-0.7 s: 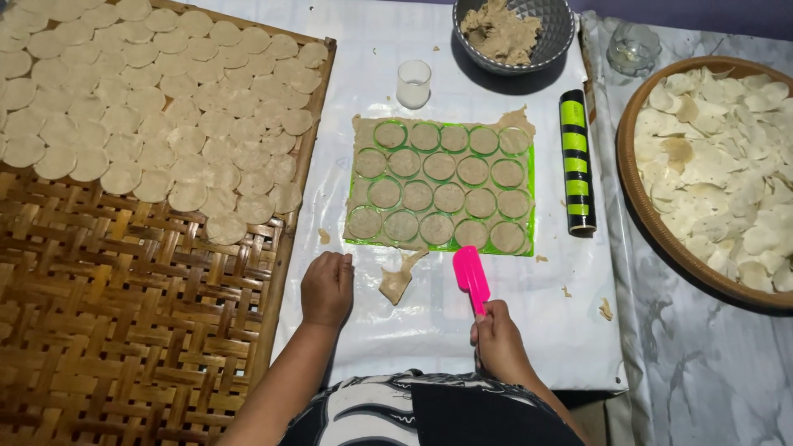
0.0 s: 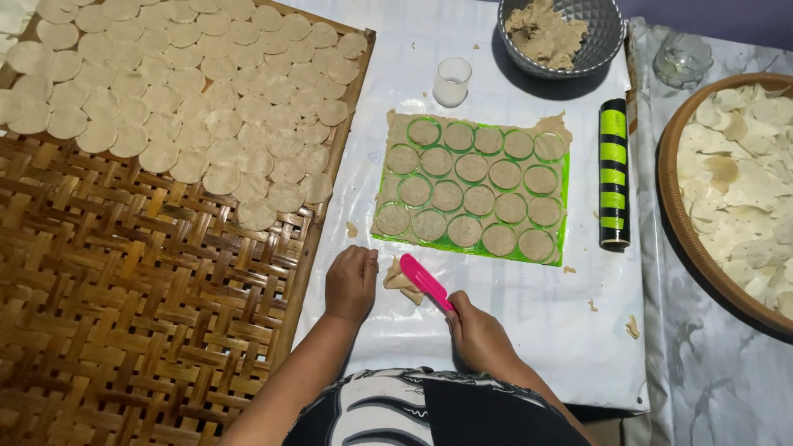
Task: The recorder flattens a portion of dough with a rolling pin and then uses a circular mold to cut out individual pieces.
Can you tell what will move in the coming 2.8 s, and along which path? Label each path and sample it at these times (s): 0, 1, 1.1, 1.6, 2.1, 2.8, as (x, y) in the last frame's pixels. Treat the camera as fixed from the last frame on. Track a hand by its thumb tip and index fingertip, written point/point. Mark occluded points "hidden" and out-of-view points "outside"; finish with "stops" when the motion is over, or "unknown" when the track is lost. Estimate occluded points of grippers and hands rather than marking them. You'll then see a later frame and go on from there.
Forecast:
pink spatula: (428, 284) (427, 300) (417, 289) (416, 224) (393, 235) (406, 189)
small scrap of beige dough: (400, 281) (392, 283) (380, 277) (340, 227) (357, 203) (379, 171)
left hand: (374, 251)/(370, 267) (405, 303)/(392, 267) (393, 287)/(383, 261) (357, 237)/(343, 217) (385, 179)/(377, 164) (350, 222)/(353, 215)
right hand: (450, 310)/(455, 302) (450, 320)/(448, 326) (446, 308)/(440, 309) (453, 244)/(433, 224) (431, 244)/(408, 230) (439, 202)/(421, 186)

